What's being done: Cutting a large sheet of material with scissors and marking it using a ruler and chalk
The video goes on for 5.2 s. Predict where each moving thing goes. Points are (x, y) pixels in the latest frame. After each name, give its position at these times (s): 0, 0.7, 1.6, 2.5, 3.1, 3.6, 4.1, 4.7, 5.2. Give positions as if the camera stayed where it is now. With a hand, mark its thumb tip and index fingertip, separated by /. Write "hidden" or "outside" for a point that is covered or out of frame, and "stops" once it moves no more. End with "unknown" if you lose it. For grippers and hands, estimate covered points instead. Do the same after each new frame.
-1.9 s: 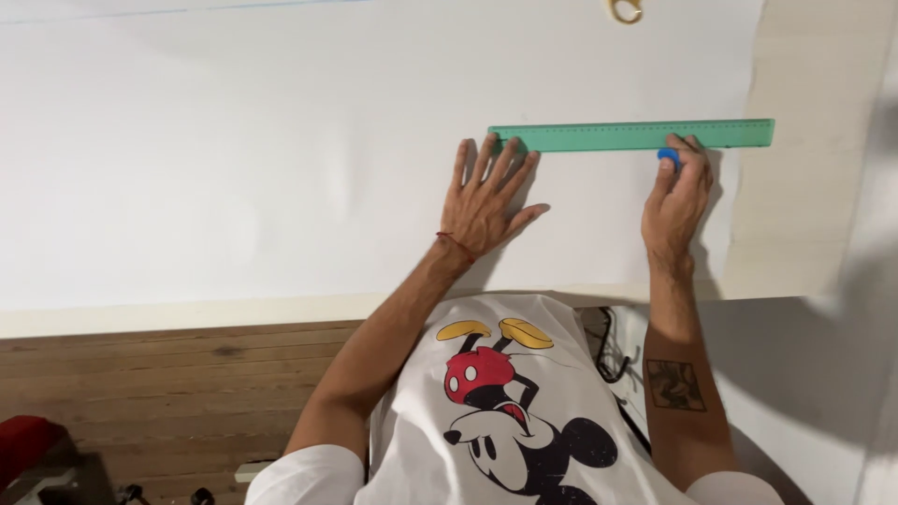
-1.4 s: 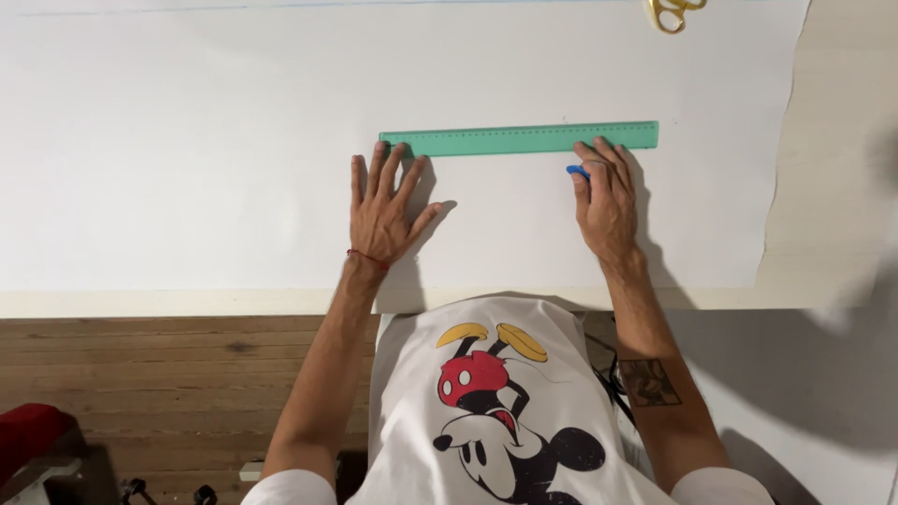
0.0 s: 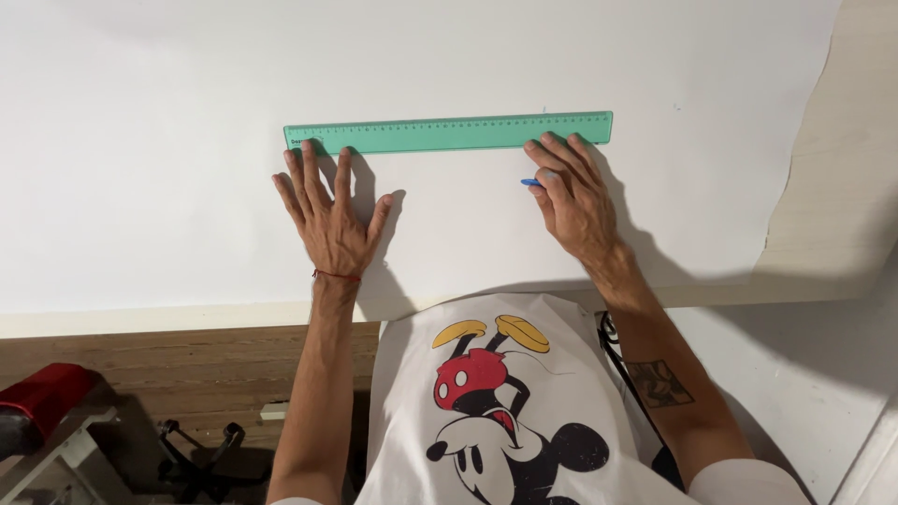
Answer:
green plastic ruler: (449, 135) (449, 134) (449, 131) (420, 135) (407, 133) (409, 131) (410, 128) (413, 140) (400, 140)
blue tailor's chalk: (530, 181) (530, 179) (530, 176) (423, 113) (429, 112) (429, 110) (429, 105) (326, 106) (284, 120)
left hand: (395, 192)/(345, 148) (391, 194)/(350, 149) (393, 193)/(354, 146) (376, 217)/(338, 152) (368, 211)/(335, 148) (370, 212)/(336, 147) (374, 217)/(341, 150) (376, 227)/(340, 150) (378, 228)/(334, 152)
right hand: (527, 189)/(534, 177) (528, 189)/(535, 177) (527, 184)/(534, 174) (420, 116)/(427, 112) (426, 114)/(431, 111) (425, 112)/(431, 108) (417, 108)/(435, 104) (320, 106)/(333, 96) (281, 122)/(283, 117)

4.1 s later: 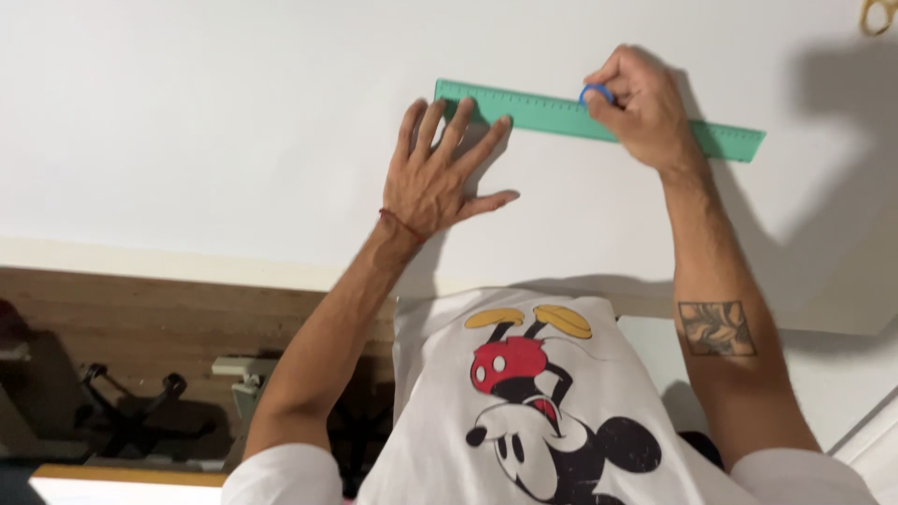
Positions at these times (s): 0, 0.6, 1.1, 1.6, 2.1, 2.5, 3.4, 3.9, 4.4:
green plastic ruler: (599, 121) (599, 133) (584, 131) (574, 130) (574, 136) (594, 145) (375, 117) (365, 110) (331, 93)
blue tailor's chalk: (596, 95) (508, 74) (449, 77) (451, 75) (448, 79) (483, 50) (468, 179) (457, 181) (432, 162)
left hand: (517, 205)/(505, 125) (514, 216)/(500, 125) (506, 215)/(490, 126) (505, 212)/(488, 125) (503, 214)/(485, 127) (509, 219)/(496, 128) (297, 189)/(263, 112) (295, 175)/(256, 103) (271, 153)/(214, 86)
right hand: (585, 97)/(598, 95) (504, 72)/(518, 64) (443, 78)/(450, 73) (444, 74)/(452, 70) (440, 79)/(447, 77) (480, 52)/(486, 39) (457, 189)/(473, 178) (446, 187)/(462, 177) (423, 170)/(437, 161)

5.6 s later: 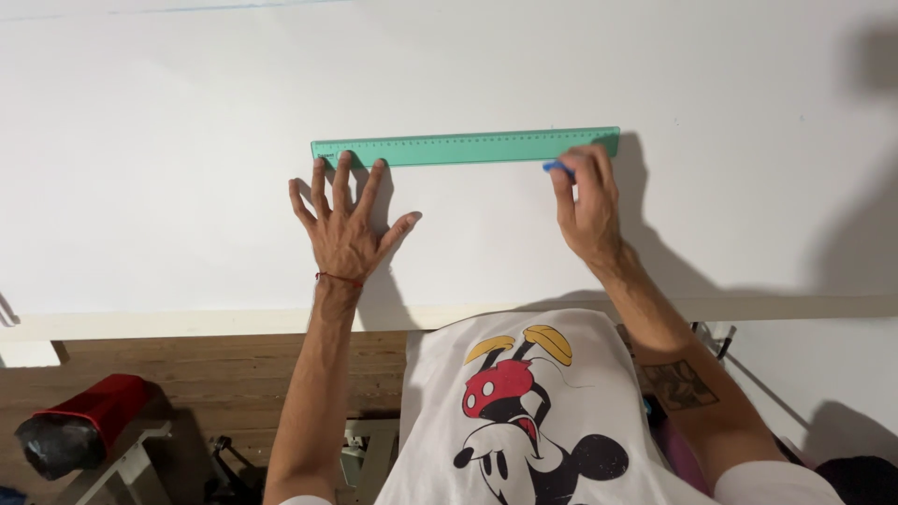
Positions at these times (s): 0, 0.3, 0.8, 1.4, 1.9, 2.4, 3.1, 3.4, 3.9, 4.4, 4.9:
green plastic ruler: (466, 147) (460, 147) (439, 149) (433, 149) (431, 150) (431, 150) (424, 154) (415, 156) stops
blue tailor's chalk: (557, 167) (454, 121) (441, 125) (441, 124) (442, 125) (441, 118) (305, 134) (313, 134) (315, 127) (322, 126) (366, 112)
left hand: (417, 214)/(382, 160) (411, 221)/(374, 161) (399, 226)/(366, 163) (397, 225)/(366, 161) (400, 225)/(367, 161) (401, 227)/(369, 162) (403, 236)/(363, 165) stops
right hand: (552, 170)/(556, 167) (450, 121)/(454, 115) (432, 126)/(434, 124) (433, 122)/(436, 123) (434, 121)/(438, 122) (432, 113)/(439, 114) (302, 138)/(305, 130) (309, 135)/(312, 130) (312, 129)/(314, 126) (315, 129)/(318, 126) (359, 114)/(377, 113)

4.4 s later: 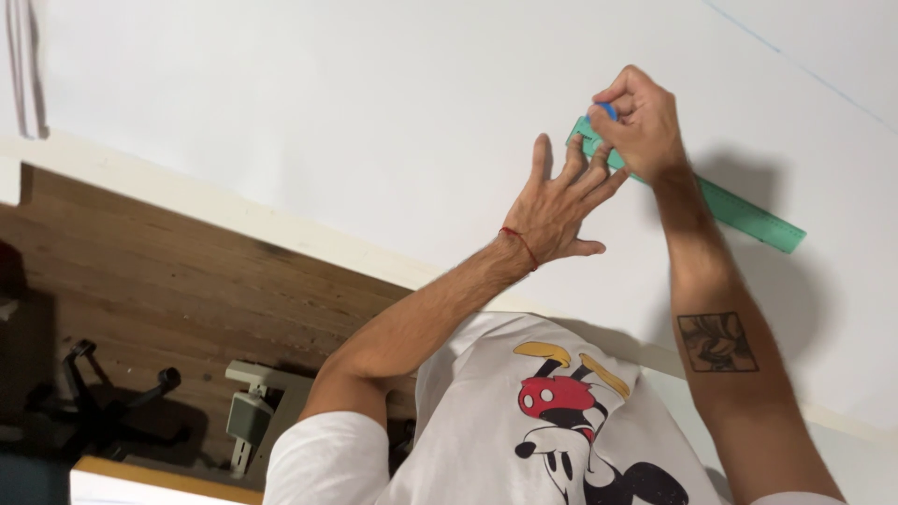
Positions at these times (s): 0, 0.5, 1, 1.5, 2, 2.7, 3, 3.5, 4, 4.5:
green plastic ruler: (690, 189) (698, 192) (639, 182) (530, 117) (512, 102) (505, 96) (505, 93) (493, 90) (481, 79) (470, 75)
blue tailor's chalk: (603, 112) (705, 134) (693, 248) (592, 197) (581, 189) (573, 186) (575, 184) (554, 112) (482, 56) (484, 54)
left hand: (599, 248)/(623, 166) (614, 255)/(628, 167) (560, 228)/(563, 156) (438, 171)/(434, 91) (437, 145)/(417, 73) (422, 138)/(406, 64) (422, 137)/(405, 64) (417, 142)/(398, 59) (411, 141)/(389, 51) (406, 139)/(385, 54)
right hand: (591, 109)/(600, 109) (705, 135)/(706, 139) (692, 247)/(692, 237) (584, 201)/(592, 199) (573, 193)/(581, 188) (567, 190)/(575, 184) (569, 187)/(577, 184) (549, 111)/(551, 104) (472, 49)/(477, 51) (473, 48)/(479, 56)

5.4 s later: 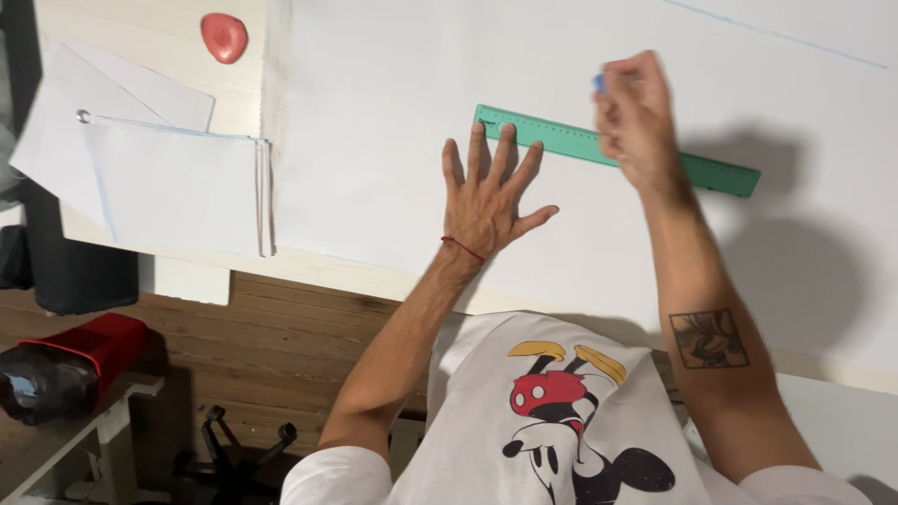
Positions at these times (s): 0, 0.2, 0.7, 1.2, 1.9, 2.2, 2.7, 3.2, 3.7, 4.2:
green plastic ruler: (616, 151) (619, 155) (607, 156) (606, 157) (620, 164) (621, 166) (463, 142) (426, 116) (415, 101) (399, 96)
blue tailor's chalk: (599, 84) (512, 95) (493, 99) (494, 96) (525, 67) (682, 172) (533, 186) (477, 170) (463, 158) (449, 158)
left hand: (561, 212)/(538, 145) (561, 212)/(537, 147) (554, 210)/(531, 148) (553, 210)/(530, 145) (560, 219)/(537, 150) (545, 212)/(533, 153) (395, 189)/(375, 130) (381, 169)/(359, 110) (377, 155)/(345, 95) (366, 143)/(326, 87)
right hand: (604, 76)/(610, 78) (511, 102)/(519, 88) (492, 101)/(500, 95) (489, 98)/(497, 93) (528, 65)/(540, 62) (675, 165)/(674, 166) (523, 185)/(535, 170) (466, 174)/(481, 169) (451, 163)/(467, 157) (439, 158)/(456, 153)

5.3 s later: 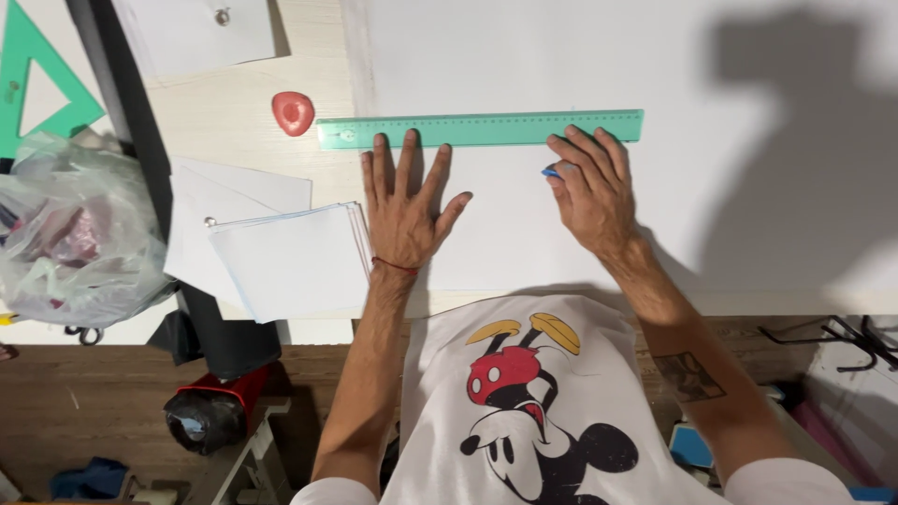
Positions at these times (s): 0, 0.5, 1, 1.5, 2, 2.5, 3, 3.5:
green plastic ruler: (480, 129) (475, 128) (464, 131) (458, 131) (455, 128) (458, 130) (486, 174) (669, 253)
blue tailor's chalk: (550, 171) (492, 94) (453, 106) (456, 106) (454, 105) (453, 100) (557, 132) (721, 272)
left hand: (472, 195)/(449, 147) (467, 194)/(442, 146) (463, 192)/(436, 145) (462, 192)/(436, 144) (463, 191)/(436, 144) (464, 191)/(437, 145) (470, 230)/(463, 188) (615, 325)/(623, 281)
right hand: (544, 181)/(554, 169) (492, 102)/(494, 86) (447, 108)/(452, 99) (456, 113)/(460, 107) (456, 110)/(456, 104) (452, 109)/(455, 104) (554, 134)/(560, 128) (717, 281)/(721, 271)

